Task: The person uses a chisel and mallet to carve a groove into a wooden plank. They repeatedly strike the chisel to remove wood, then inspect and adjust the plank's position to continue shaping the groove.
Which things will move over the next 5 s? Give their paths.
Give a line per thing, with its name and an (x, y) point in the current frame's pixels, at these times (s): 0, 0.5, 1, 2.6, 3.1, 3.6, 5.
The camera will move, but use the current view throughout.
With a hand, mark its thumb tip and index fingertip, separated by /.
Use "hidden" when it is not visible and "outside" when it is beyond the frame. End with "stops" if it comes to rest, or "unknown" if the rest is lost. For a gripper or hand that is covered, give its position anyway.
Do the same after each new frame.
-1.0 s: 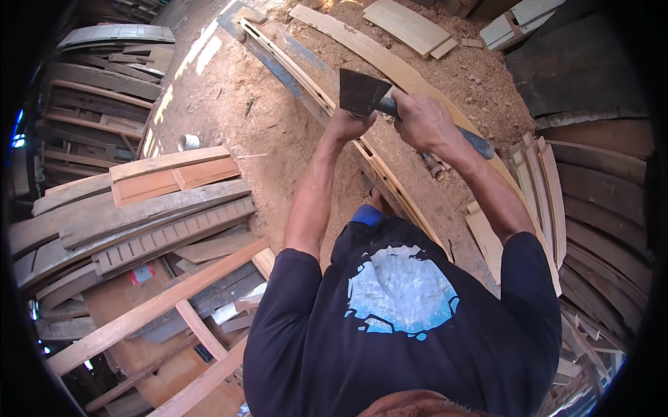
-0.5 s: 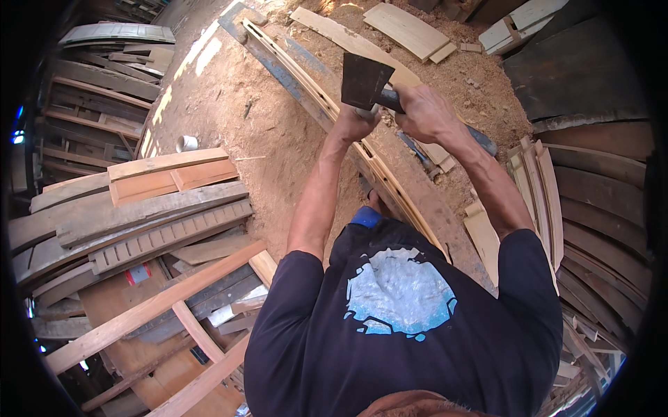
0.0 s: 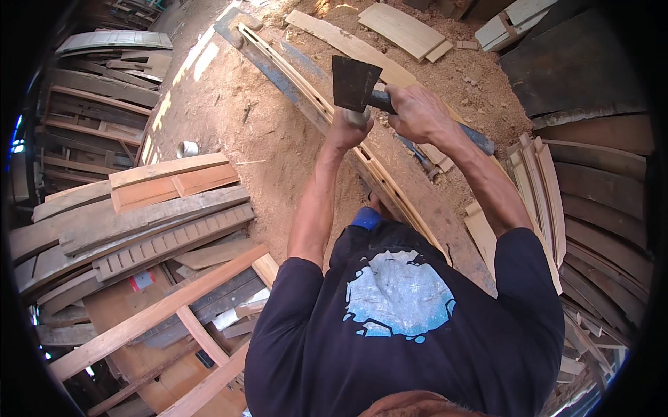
steel hatchet with dark handle: (380, 97) (384, 106) (426, 174) (424, 163) (448, 112) (401, 116) (456, 101)
wood-handled chisel: (355, 121) (350, 127) (324, 108) (330, 120) (328, 125) (360, 148) (337, 124)
left hand: (375, 116)/(369, 114) (372, 121)/(364, 105) (329, 92)/(324, 96) (337, 105)/(328, 101) (341, 110)/(332, 112) (381, 133)/(375, 121) (353, 114)/(342, 109)
right hand: (394, 112)/(396, 101) (397, 125)/(392, 111) (403, 170)/(411, 171) (399, 169)/(405, 164) (391, 114)/(406, 115) (402, 132)/(405, 125) (397, 117)/(409, 109)

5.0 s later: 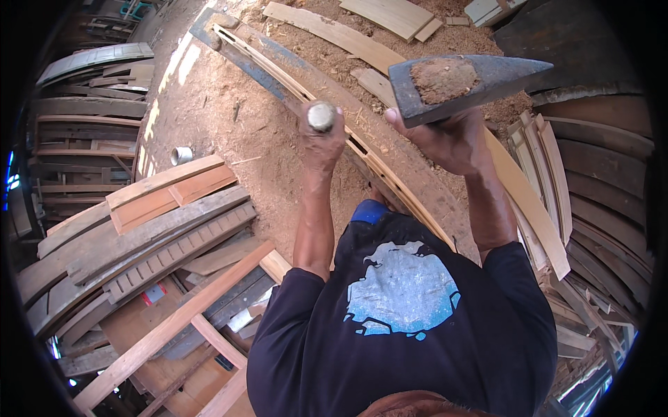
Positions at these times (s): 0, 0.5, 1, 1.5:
steel hatchet with dark handle: (454, 96) (375, 113) (428, 148) (425, 130)
wood-handled chisel: (325, 124) (337, 136) (311, 102) (412, 148)
left hand: (341, 111)/(328, 106) (354, 123)/(353, 112) (331, 94)/(319, 88) (403, 179)/(424, 158)
right hand: (388, 120)/(401, 109) (375, 126)/(370, 115) (411, 157)/(415, 156) (416, 136)/(418, 133)

